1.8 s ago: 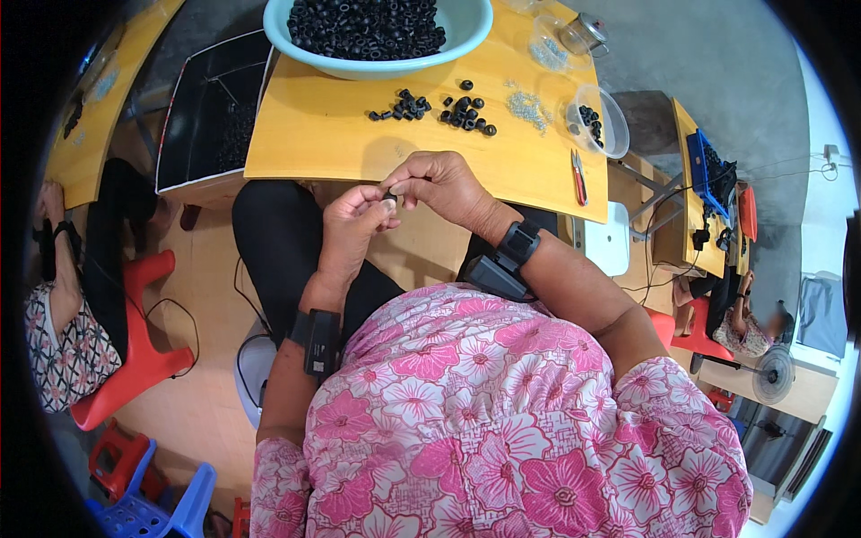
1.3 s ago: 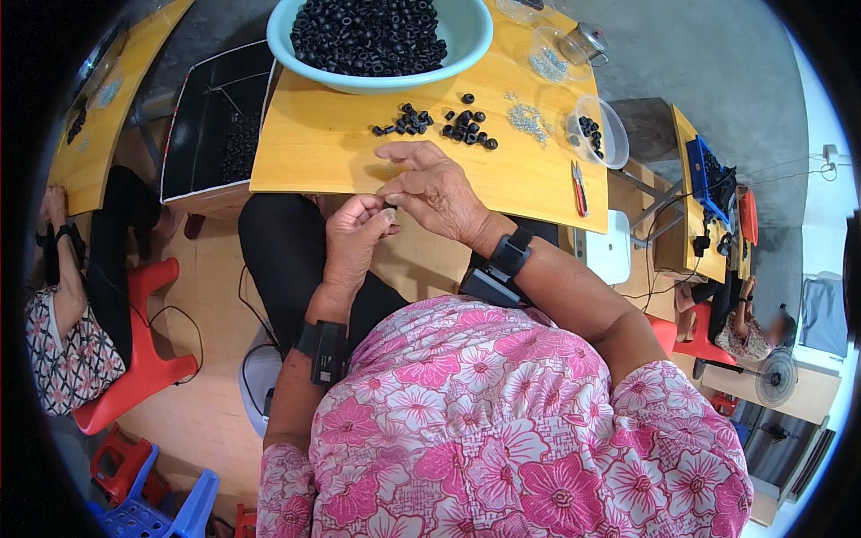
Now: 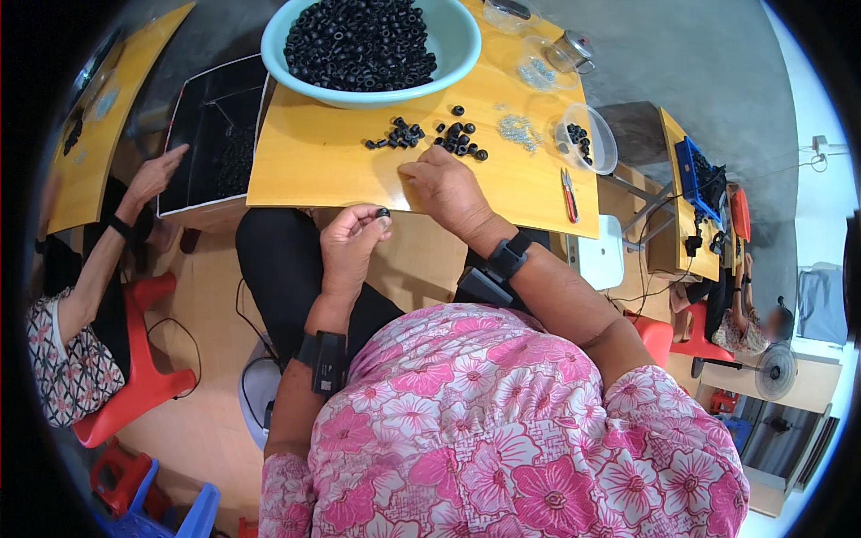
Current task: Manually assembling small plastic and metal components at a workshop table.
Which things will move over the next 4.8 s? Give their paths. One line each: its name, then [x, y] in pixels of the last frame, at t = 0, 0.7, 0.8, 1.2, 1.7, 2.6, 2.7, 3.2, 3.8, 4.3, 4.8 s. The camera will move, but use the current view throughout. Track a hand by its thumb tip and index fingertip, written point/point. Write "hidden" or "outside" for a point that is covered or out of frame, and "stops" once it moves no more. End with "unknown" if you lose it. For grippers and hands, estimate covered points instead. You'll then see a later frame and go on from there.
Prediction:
round black plastic cap: [382, 213] [392, 216] [394, 220] [393, 223] [393, 223] [392, 226] stops
small black plastic insert: hidden [413, 195] [408, 200] [399, 214] [396, 214] [396, 221] [395, 222] [392, 226] hidden hidden hidden
left hand: [383, 221]/[383, 211] [391, 226]/[392, 213] [391, 228]/[392, 215] [393, 232]/[393, 221] [393, 232]/[392, 222] [390, 231]/[392, 229] stops
right hand: [416, 185]/[404, 173] [422, 194]/[413, 185] [415, 201]/[406, 192] [406, 211]/[398, 207] [403, 211]/[397, 207] [405, 221]/[392, 216] stops

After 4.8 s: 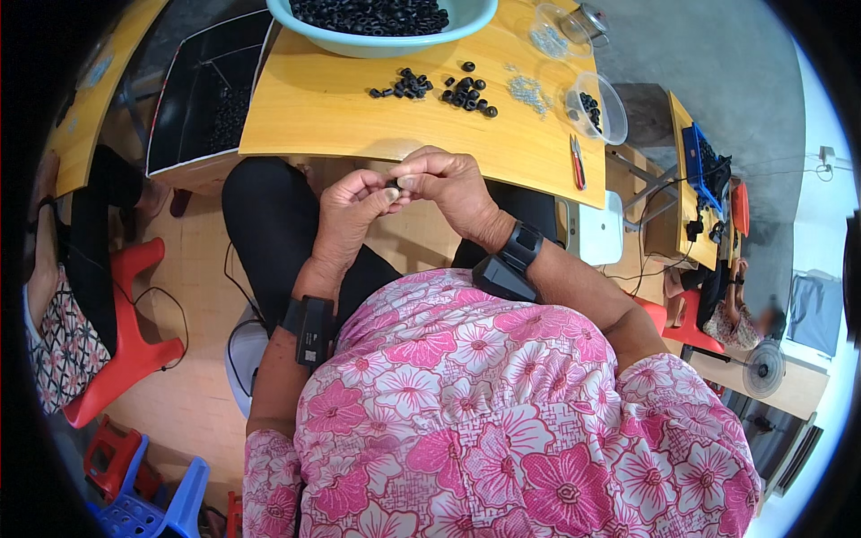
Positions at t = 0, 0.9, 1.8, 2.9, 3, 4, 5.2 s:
left hand: [391, 190]/[395, 185] [392, 205]/[389, 193] [393, 203]/[393, 191] [393, 204]/[394, 184] [393, 204]/[394, 181] [405, 200]/[398, 161] [398, 191]/[397, 163]
right hand: [405, 178]/[393, 172] [411, 186]/[397, 183] [410, 186]/[399, 189] [404, 197]/[393, 200] [403, 195]/[393, 198] [400, 195]/[395, 182] [404, 174]/[395, 189]

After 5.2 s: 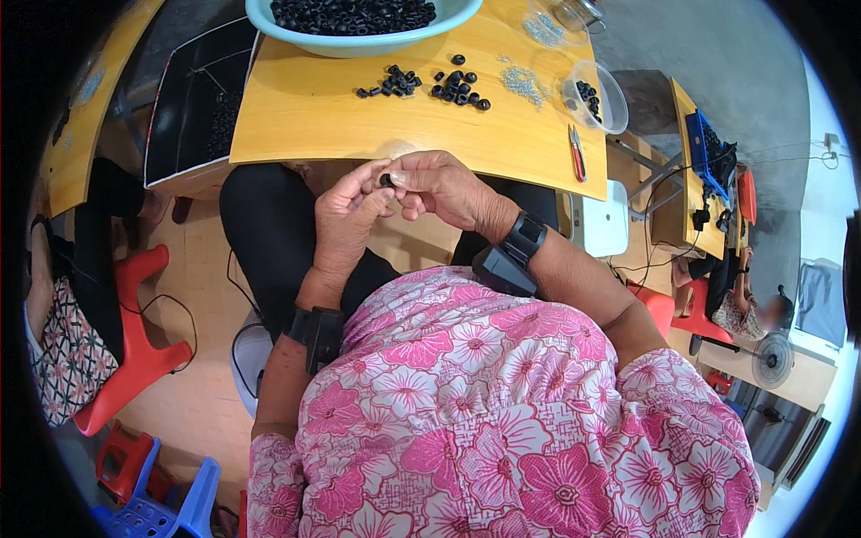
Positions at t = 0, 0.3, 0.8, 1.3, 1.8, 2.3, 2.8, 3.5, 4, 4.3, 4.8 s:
left hand: [391, 190]/[389, 162] [392, 199]/[390, 184] [390, 198]/[389, 190] [384, 190]/[383, 186] [383, 193]/[387, 191] [385, 189]/[386, 186] [385, 193]/[386, 188] [390, 204]/[389, 189] [389, 201]/[387, 187] [396, 202]/[388, 162] [399, 201]/[392, 163]
right hand: [395, 173]/[388, 188] [403, 178]/[397, 198] [400, 179]/[396, 185] [393, 179]/[390, 178] [396, 180]/[390, 179] [395, 175]/[391, 180] [397, 178]/[392, 179] [402, 185]/[393, 201] [399, 184]/[393, 200] [392, 191]/[385, 192] [391, 197]/[386, 182]

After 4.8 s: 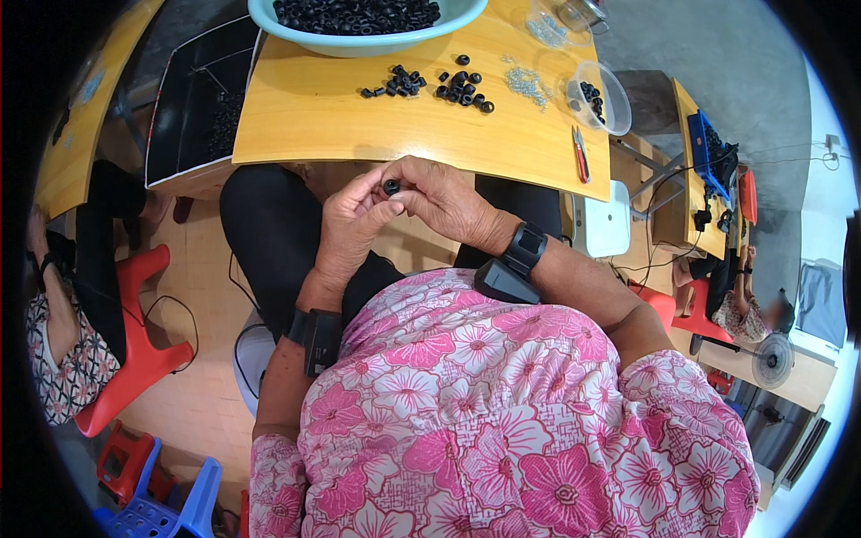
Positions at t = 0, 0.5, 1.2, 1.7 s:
round black plastic cap: [391, 187] [389, 188] [494, 100] hidden
left hand: [403, 203]/[396, 165] [402, 200]/[398, 165] [366, 186]/[364, 160] [379, 185]/[380, 167]
right hand: [396, 199]/[391, 183] [400, 197]/[391, 185] [489, 112]/[496, 99] [570, 99]/[578, 92]

